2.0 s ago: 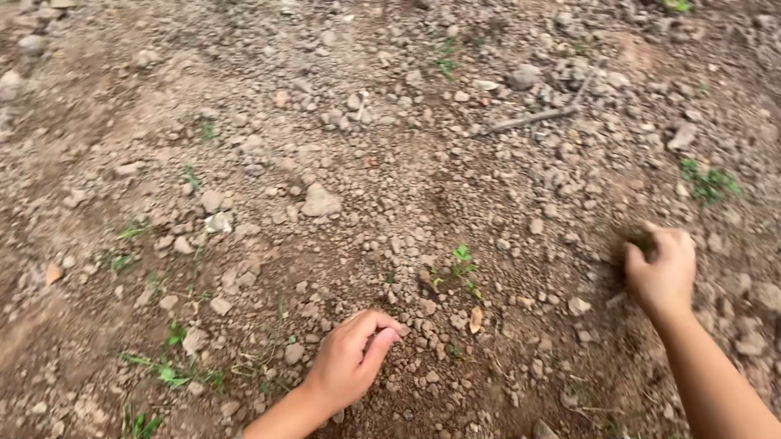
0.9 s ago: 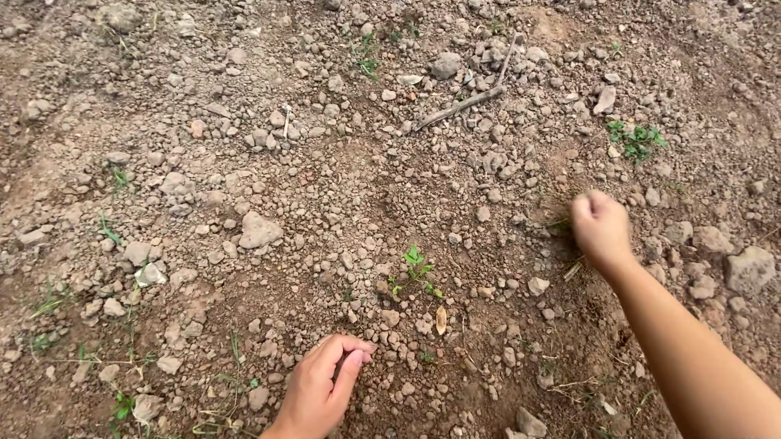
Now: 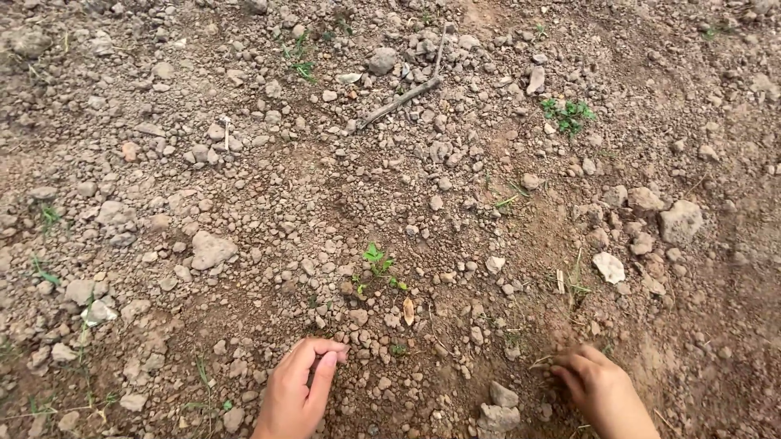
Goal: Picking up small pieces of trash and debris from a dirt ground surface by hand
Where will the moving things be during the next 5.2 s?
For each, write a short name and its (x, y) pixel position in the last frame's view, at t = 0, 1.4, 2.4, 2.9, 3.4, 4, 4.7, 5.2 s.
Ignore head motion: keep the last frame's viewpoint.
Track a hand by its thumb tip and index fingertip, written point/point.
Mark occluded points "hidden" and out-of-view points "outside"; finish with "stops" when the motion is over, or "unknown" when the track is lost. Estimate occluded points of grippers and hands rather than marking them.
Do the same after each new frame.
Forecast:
thin dry straw: (543, 361) hidden (547, 366) (588, 431) hidden hidden hidden hidden
left hand: (331, 356)/(343, 351) (340, 365)/(346, 358) (345, 369)/(352, 363) (346, 370)/(353, 364) (352, 379)/(358, 373) (350, 377)/(358, 374) (349, 372)/(358, 370) (335, 367)/(349, 363)
right hand: (555, 374)/(552, 363) (492, 345)/(504, 315) (548, 381)/(543, 373) (594, 379)/(647, 336) (541, 396)/(549, 416) (534, 382)/(549, 409) (532, 400)/(547, 378) (527, 389)/(534, 390)

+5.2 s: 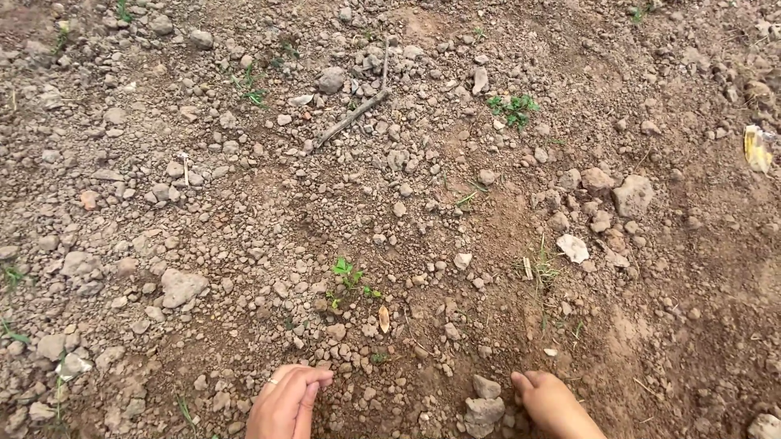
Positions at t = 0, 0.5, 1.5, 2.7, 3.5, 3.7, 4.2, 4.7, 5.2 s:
left hand: (314, 384)/(329, 378) (313, 388)/(329, 380) (327, 389)/(344, 380) (382, 369)/(379, 345) (379, 354)/(353, 361) (431, 280)/(407, 285) (606, 77)/(586, 78) (538, 121)/(530, 98) (508, 115)/(508, 113)
right hand: (512, 375)/(521, 376) (516, 380)/(538, 402) (517, 387)/(546, 382) (534, 371)/(555, 375) (533, 229)/(535, 226) (525, 225)/(527, 221) (580, 157)/(577, 140) (557, 158)/(551, 135) (557, 133)/(557, 126)

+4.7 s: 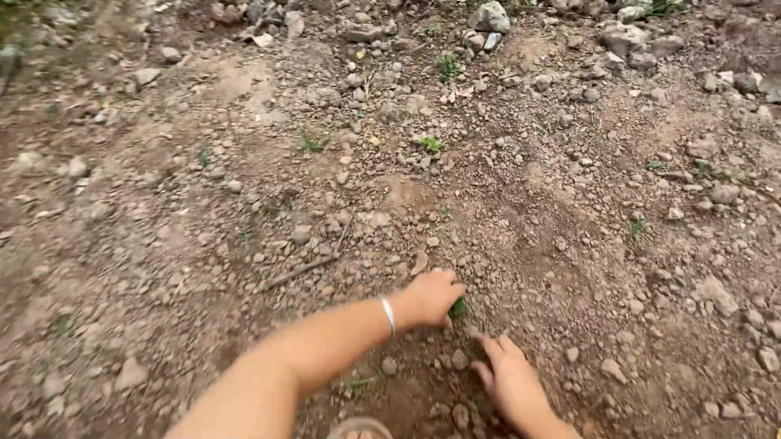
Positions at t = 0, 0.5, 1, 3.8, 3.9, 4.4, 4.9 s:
leafy dark green weed: (458, 307) (448, 298) (437, 289) hidden hidden hidden hidden
small green grass sprout: (636, 228) (636, 228) (636, 228) hidden hidden (640, 217) (647, 213)
left hand: (451, 327)/(454, 299) (436, 306)/(436, 305) (427, 285)/(427, 292) (630, 238)/(609, 236) (630, 240)/(607, 242) (643, 202)/(623, 213) (662, 229)/(629, 217)
right hand: (477, 368)/(481, 339) (472, 345)/(474, 337) (460, 352)/(468, 344) outside outside outside (751, 224)/(760, 230)

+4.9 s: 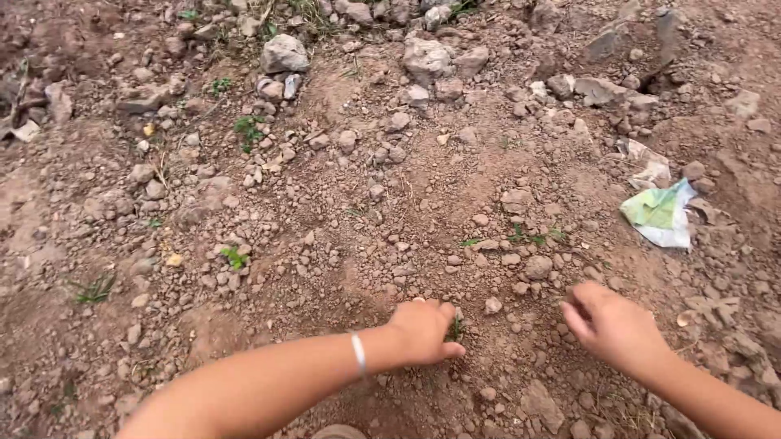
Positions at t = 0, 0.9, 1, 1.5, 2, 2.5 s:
small straggly green weed: (532, 234) (515, 233) (516, 235) (564, 215) (555, 227) (546, 240)
left hand: (466, 356)/(441, 331) (446, 334)/(439, 342) (447, 333)/(437, 340) (446, 329)/(437, 335) (446, 327)/(436, 334) (447, 322)/(446, 328)
right hand: (561, 310)/(574, 308) (521, 245)/(519, 227) (520, 244)/(519, 234) (566, 223)/(559, 231) (519, 286)/(520, 274) (451, 331)/(460, 327)

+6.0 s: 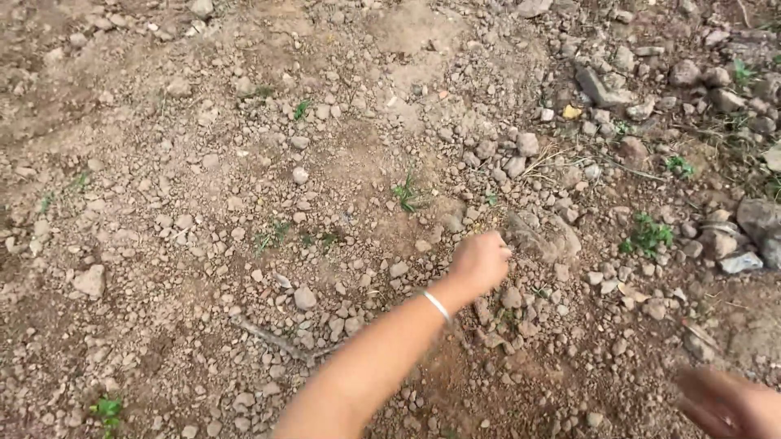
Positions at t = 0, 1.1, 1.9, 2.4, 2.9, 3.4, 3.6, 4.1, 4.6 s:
left hand: (496, 264)/(497, 269) (290, 409)/(305, 409) outside (285, 412)/(294, 415) (266, 403)/(277, 387) (275, 377)/(211, 369) (275, 365)/(219, 357) (264, 366)/(226, 355) (262, 368)/(226, 355)
right hand: (647, 382)/(642, 359) (393, 305)/(395, 309) (369, 317)/(358, 305) (365, 305)/(368, 304) (368, 316)/(366, 311) (366, 299)/(374, 300) (372, 304)/(365, 298) (375, 301)/(373, 302) (363, 287)/(368, 292)

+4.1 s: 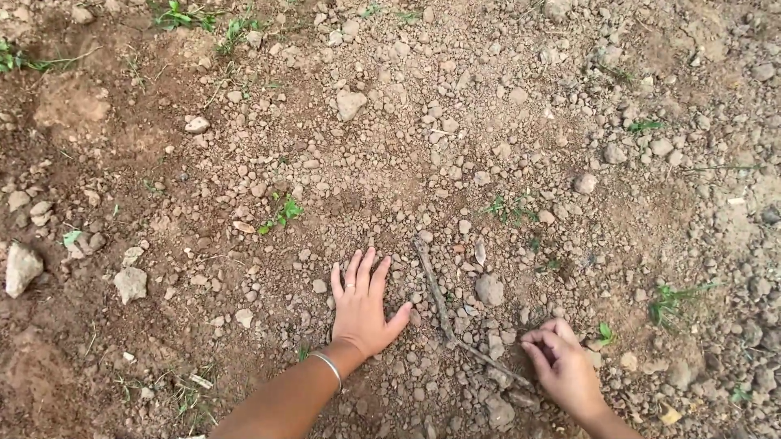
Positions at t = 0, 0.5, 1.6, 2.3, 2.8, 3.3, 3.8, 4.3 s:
fine-leaved green weed: (508, 210) (508, 210) (514, 193) (494, 259) stops
right hand: (527, 348)/(522, 345) (539, 331)/(538, 340) (513, 200)/(517, 231) (492, 206)/(518, 226) (515, 210)/(519, 226) (517, 206)/(518, 225) (503, 262)/(503, 266) (649, 306)/(677, 289)

